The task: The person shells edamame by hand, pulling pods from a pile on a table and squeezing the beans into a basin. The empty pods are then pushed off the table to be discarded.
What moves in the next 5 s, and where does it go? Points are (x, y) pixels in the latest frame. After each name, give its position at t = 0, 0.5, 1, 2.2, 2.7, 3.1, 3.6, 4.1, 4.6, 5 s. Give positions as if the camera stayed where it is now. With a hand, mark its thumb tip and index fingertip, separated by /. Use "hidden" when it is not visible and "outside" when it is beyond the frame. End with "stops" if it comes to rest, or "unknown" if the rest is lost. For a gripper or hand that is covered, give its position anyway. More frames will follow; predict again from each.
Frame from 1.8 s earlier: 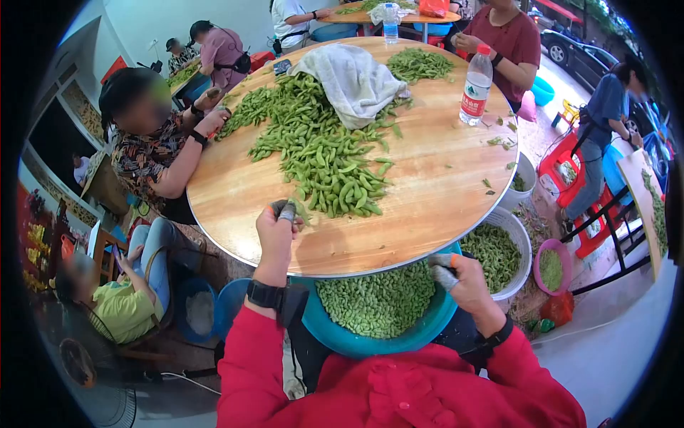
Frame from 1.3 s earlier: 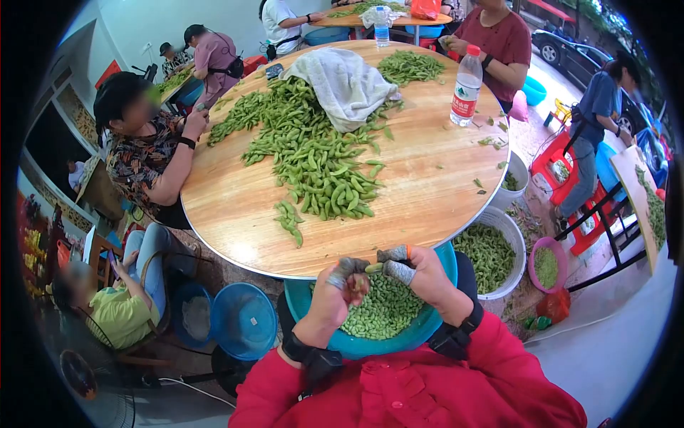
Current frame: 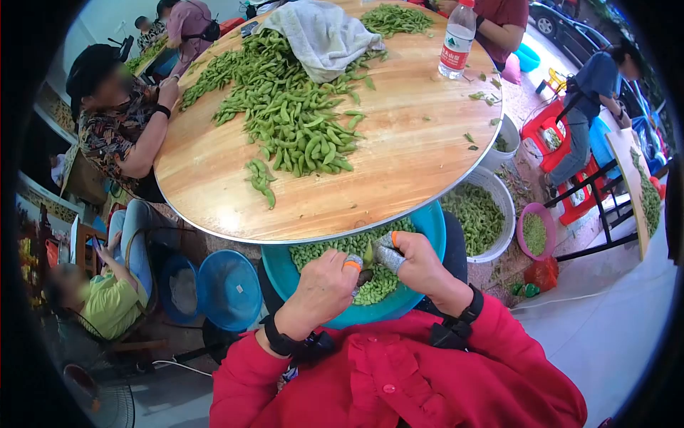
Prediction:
green edamame pod: (369, 253) (362, 258) (361, 257) (358, 266) hidden hidden hidden hidden hidden hidden
green edamame pod: hidden hidden hidden hidden hidden (258, 167) (354, 235) (367, 253) (367, 249) (363, 254)
left hand: (351, 280)/(349, 270) (357, 271)/(349, 266) (360, 269)/(351, 261) (353, 271)/(357, 268) (262, 189)/(262, 177) (250, 169)/(251, 159) (339, 239)/(346, 238) (357, 257)/(360, 263) (363, 260)/(362, 262) (361, 266)/(360, 259)
right hand: (380, 252)/(379, 257) (373, 256)/(369, 262) (367, 258)/(366, 259) (367, 268)/(374, 267) (488, 220)/(488, 211) (468, 224)/(466, 215) (372, 244)/(358, 230) (378, 252)/(374, 262) (376, 246)/(370, 252) (374, 254)/(366, 258)

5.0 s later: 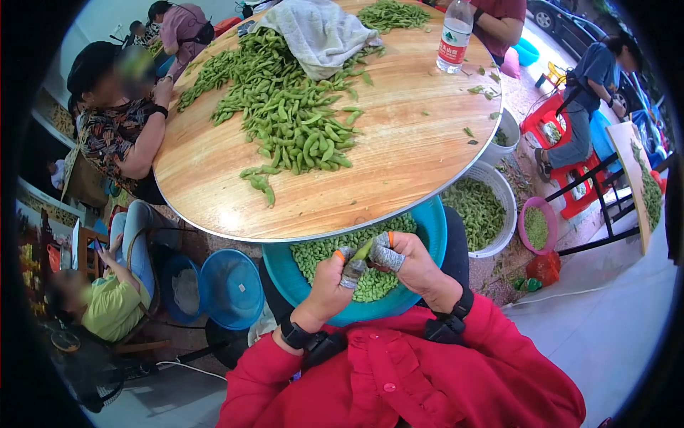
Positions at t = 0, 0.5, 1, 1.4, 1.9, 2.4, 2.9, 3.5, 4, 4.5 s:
left hand: (361, 263)/(361, 256) (366, 261)/(360, 252) (356, 263)/(359, 252) (361, 265)/(361, 260) (361, 266)/(366, 274) (361, 262)/(356, 252) (357, 263)/(356, 253) (358, 259)/(359, 249) (369, 266)/(368, 250) (368, 262)/(364, 251)
right hand: (374, 251)/(366, 255) (371, 253)/(369, 255) (371, 256)/(376, 256) (374, 250)/(368, 253) (376, 257)/(365, 255) (368, 256)/(363, 251) (369, 255)/(362, 256) (455, 233)/(453, 224) (387, 266)/(382, 254) (386, 262)/(386, 256)

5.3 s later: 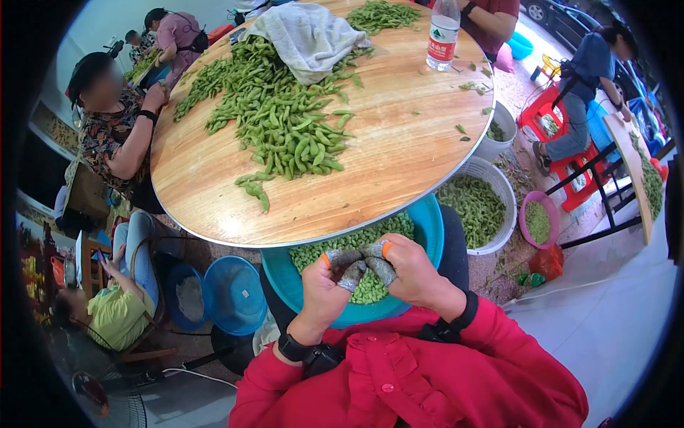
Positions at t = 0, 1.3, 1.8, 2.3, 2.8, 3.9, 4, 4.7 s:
left hand: (362, 265)/(358, 254) (356, 272)/(350, 257) (357, 272)/(352, 261) (359, 274)/(352, 260) (352, 277)/(346, 264) (269, 265)/(270, 257) (255, 269)/(256, 261) (224, 213)/(226, 199)
right hand: (383, 267)/(381, 260) (369, 268)/(360, 258) (373, 272)/(373, 266) (370, 268)/(372, 265) (364, 267)/(364, 272) (497, 209)/(493, 207) (495, 217)/(492, 214) (468, 219)/(465, 221)

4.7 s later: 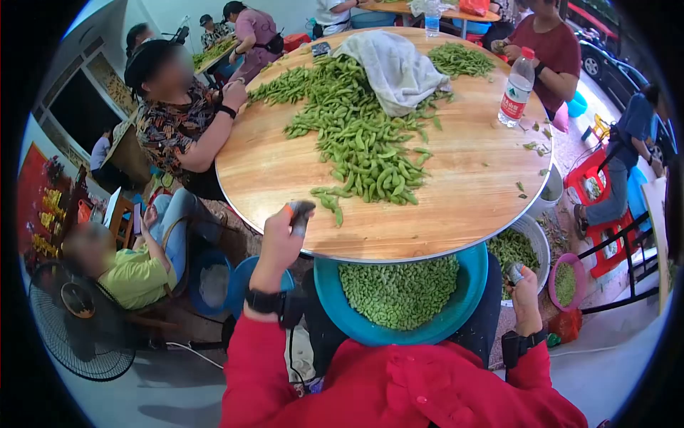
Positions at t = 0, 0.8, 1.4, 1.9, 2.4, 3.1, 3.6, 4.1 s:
green edamame pod: hidden (317, 197) (392, 250) (418, 273) (431, 282) stops
left hand: (303, 217)/(307, 205) (307, 189)/(308, 183) (384, 259)/(382, 244) (411, 282)/(409, 269) (416, 291)/(419, 282) (410, 300)/(417, 289) stops
right hand: (512, 268)/(509, 270) (489, 277)/(484, 272) unknown

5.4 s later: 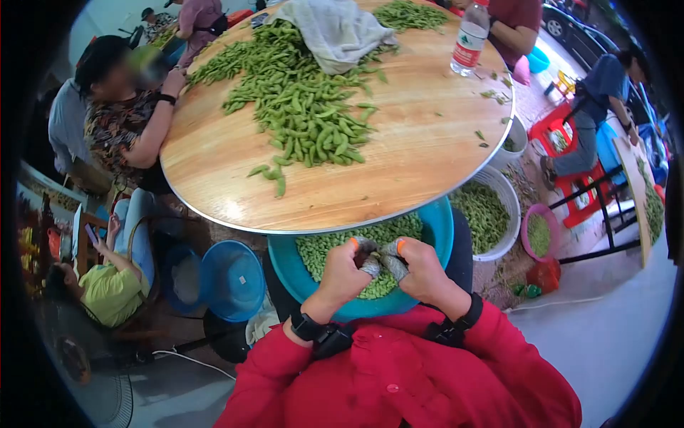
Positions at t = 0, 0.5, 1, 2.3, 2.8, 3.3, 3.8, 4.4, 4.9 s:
green edamame pod: (377, 256) (385, 250) (386, 245) (381, 243) (383, 244) (420, 235) hidden hidden hidden
green edamame pod: hidden hidden hidden hidden hidden hidden hidden (267, 148) (363, 233)
left hand: (373, 260)/(376, 248) (368, 256)/(375, 240) (378, 263)/(374, 252) (361, 272)/(362, 262) (374, 269)/(366, 265) (377, 273)/(377, 263) (275, 167)/(275, 160) (261, 151)/(260, 141) (356, 241)/(357, 234)
right hand: (392, 263)/(397, 260) (395, 252)/(398, 252) (391, 251)/(389, 259) (385, 257)/(384, 264) (391, 257)/(390, 260) (428, 238)/(422, 242) (495, 227)/(494, 227) (440, 236)/(436, 232) (376, 235)/(365, 236)

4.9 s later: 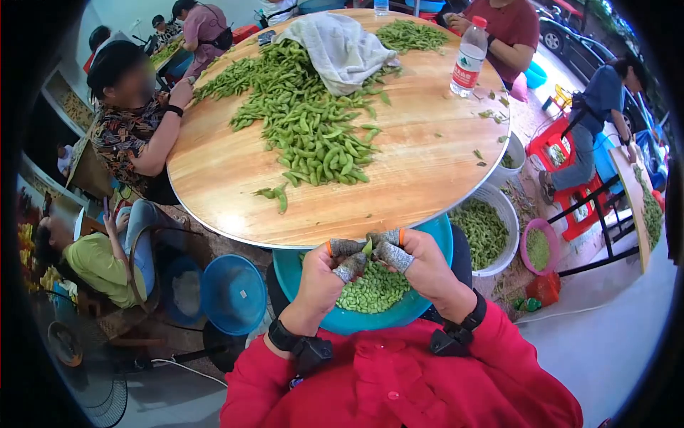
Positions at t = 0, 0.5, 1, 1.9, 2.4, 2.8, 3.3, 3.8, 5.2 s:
green edamame pod: (368, 248) (378, 256) (380, 260) (373, 264) (374, 261) (371, 267) (371, 268) (373, 272) hidden
left hand: (361, 256)/(362, 249) (375, 268)/(374, 256) (377, 271)/(376, 260) (364, 265)/(371, 269) (378, 275)/(376, 272) (367, 276)/(369, 273) (371, 273)/(375, 277) (366, 281)/(369, 280) (281, 182)/(282, 173)
right hand: (380, 250)/(370, 250) (384, 256)/(377, 253) (390, 261)/(386, 263) (385, 261)/(377, 263) (386, 266)/(388, 268) (379, 275)/(377, 271) (381, 269)/(382, 272) (383, 271)/(384, 276) (493, 244)/(492, 235)

